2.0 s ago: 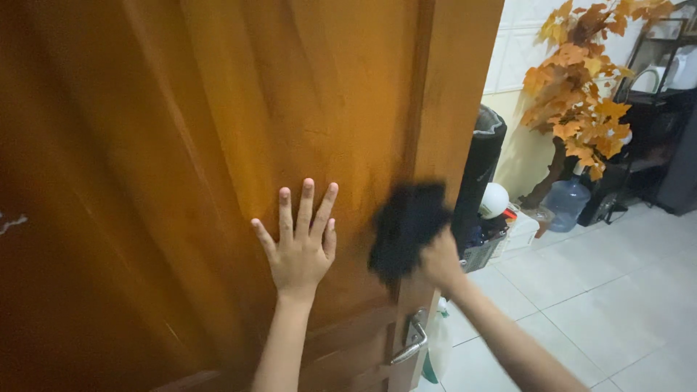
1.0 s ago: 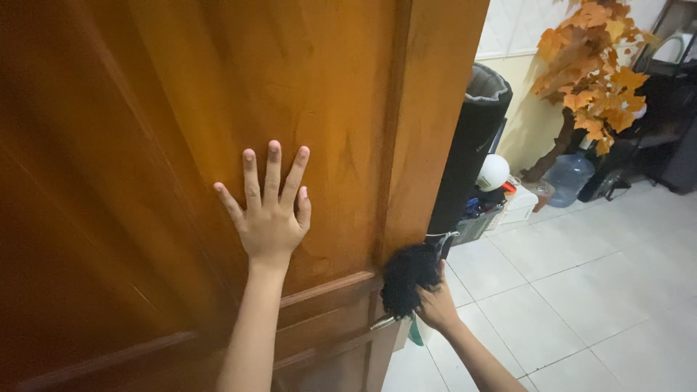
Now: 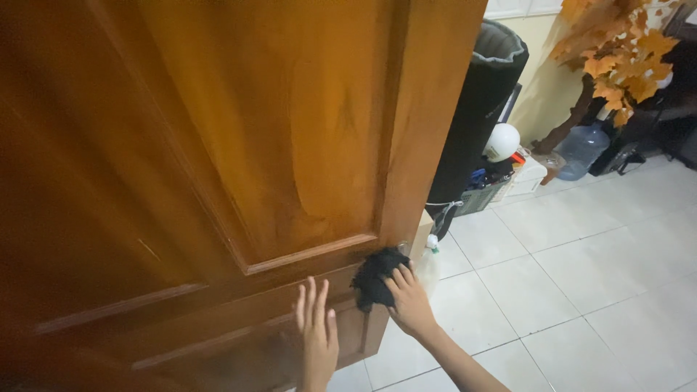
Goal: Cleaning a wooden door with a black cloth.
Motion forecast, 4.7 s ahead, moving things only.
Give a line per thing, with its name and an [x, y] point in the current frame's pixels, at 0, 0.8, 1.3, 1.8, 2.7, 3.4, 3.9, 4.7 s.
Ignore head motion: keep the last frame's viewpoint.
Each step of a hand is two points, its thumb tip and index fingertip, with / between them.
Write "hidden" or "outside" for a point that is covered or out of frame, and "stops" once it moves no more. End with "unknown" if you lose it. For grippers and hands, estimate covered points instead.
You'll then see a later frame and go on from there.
black cloth: [378, 278] [435, 267] [234, 314] [315, 278] [184, 325] [212, 120] [132, 80] outside
left hand: [329, 309]/[322, 280] [199, 343]/[210, 323] [68, 370]/[94, 341] outside/[10, 354] outside [20, 333]/outside outside [118, 242]/[67, 200]
right hand: [387, 308]/[384, 276] [447, 278]/[439, 260] [218, 358]/[231, 336] [269, 302]/[288, 307] [201, 348]/[201, 336] [184, 198]/[197, 167] [192, 129]/[164, 108] [266, 33]/[192, 16]

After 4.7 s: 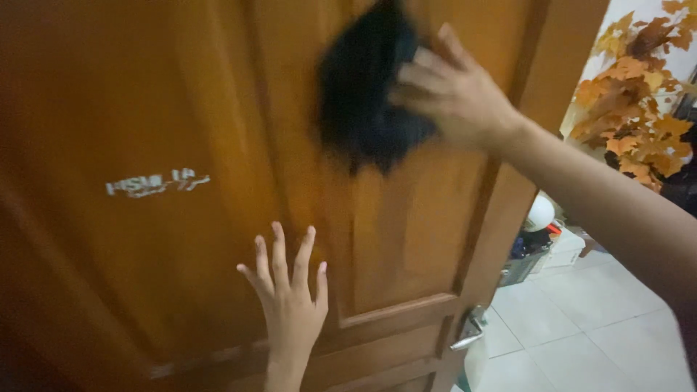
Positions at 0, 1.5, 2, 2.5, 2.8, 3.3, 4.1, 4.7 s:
black cloth: [370, 93] hidden [366, 185] [293, 56] [239, 221] [100, 46] outside [34, 81]
left hand: [324, 266]/[311, 232] [356, 228]/[342, 202] [337, 248]/[320, 216] [240, 275]/[220, 252] [147, 282]/[95, 263] [113, 279]/outside [99, 283]/outside [93, 287]/outside

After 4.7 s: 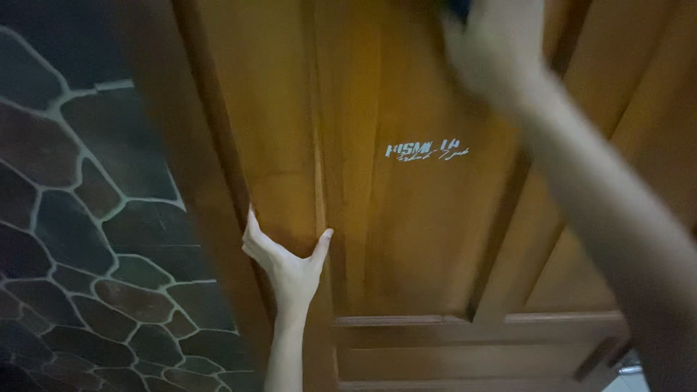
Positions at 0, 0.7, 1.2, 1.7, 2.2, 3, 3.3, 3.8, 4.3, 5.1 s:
black cloth: [363, 42] [463, 49] [435, 233] [493, 230] [674, 66] outside [694, 285] outside outside [633, 250]
left hand: [328, 231]/[251, 207] [326, 231]/[249, 207] [333, 232]/[252, 210] [445, 246]/[446, 214] [532, 227]/[553, 197] [538, 220]/[550, 190] [535, 220]/[547, 190] [531, 222]/[541, 190] [529, 220]/[544, 188] [459, 273]/[446, 243]

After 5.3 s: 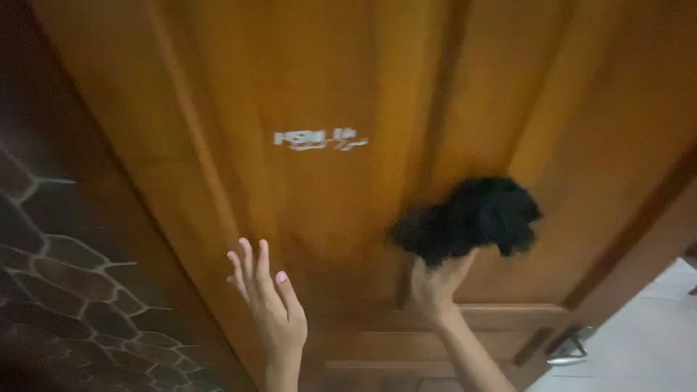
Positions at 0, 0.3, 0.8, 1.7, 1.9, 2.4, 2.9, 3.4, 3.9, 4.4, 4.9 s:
black cloth: [474, 220] [487, 227] [482, 234] [600, 297] [603, 312] [571, 313] [516, 247] [695, 136] [667, 221] outside [598, 246]
left hand: [282, 272]/[267, 242] [233, 260]/[217, 229] [369, 256]/[379, 229] [539, 313]/[537, 298] [530, 305]/[538, 310] [544, 282]/[546, 297] [515, 263]/[496, 260] outside/[670, 135] [664, 235]/[690, 226] outside [609, 274]/[643, 232]
right hand: [429, 250]/[435, 246] [437, 259]/[436, 273] [469, 287]/[468, 268] [666, 270]/[642, 261] [670, 282]/[644, 283] outside outside outside outside outside outside

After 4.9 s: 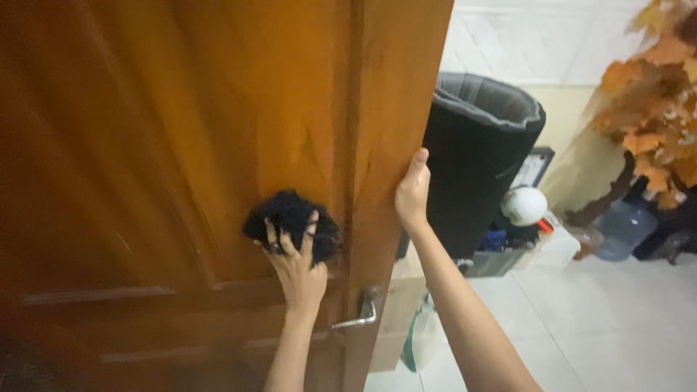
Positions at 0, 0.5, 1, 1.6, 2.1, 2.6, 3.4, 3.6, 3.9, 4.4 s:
black cloth: [290, 226] [298, 119] [305, 243] [288, 49] [281, 220] [315, 160] [400, 6] [393, 147] [385, 158] [368, 176]
left hand: [316, 252]/[315, 211] [330, 163]/[331, 117] [328, 265]/[323, 239] [331, 120]/[321, 55] [254, 231]/[282, 228] unknown
right hand: [423, 155]/[391, 146] [420, 163]/[390, 161] [419, 159]/[390, 155] [413, 172]/[391, 163] [395, 181]/[382, 171] [398, 186]/[383, 175] [417, 185]/[390, 174] [409, 191]/[392, 190] [398, 193]/[389, 193] [420, 181]/[392, 185]

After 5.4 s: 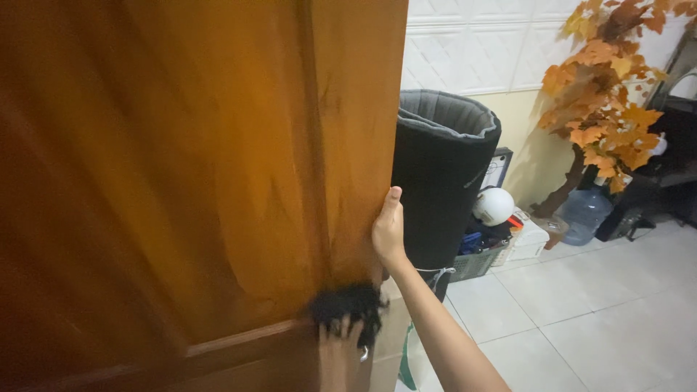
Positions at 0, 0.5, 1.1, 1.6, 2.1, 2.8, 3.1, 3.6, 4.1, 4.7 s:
black cloth: [346, 310] [322, 192] [347, 347] [360, 340] [349, 351] [349, 355] [344, 346] [366, 347] stops
left hand: [361, 343]/[356, 317] [361, 229]/[354, 193] [360, 385]/[364, 361] [343, 342]/[343, 333] [353, 374]/[351, 341] [351, 359]/[353, 340] [368, 377]/[376, 357] [367, 362]/[351, 338] [355, 343]/[347, 337] [350, 361]/[346, 338]
right hand: [396, 193]/[361, 195] [390, 190]/[358, 199] [392, 187]/[359, 181] [389, 200]/[364, 193] [358, 356]/[358, 342] [363, 351]/[359, 356] [373, 350]/[368, 343] [376, 335]/[371, 334] [358, 301]/[372, 273] [349, 287]/[360, 256]

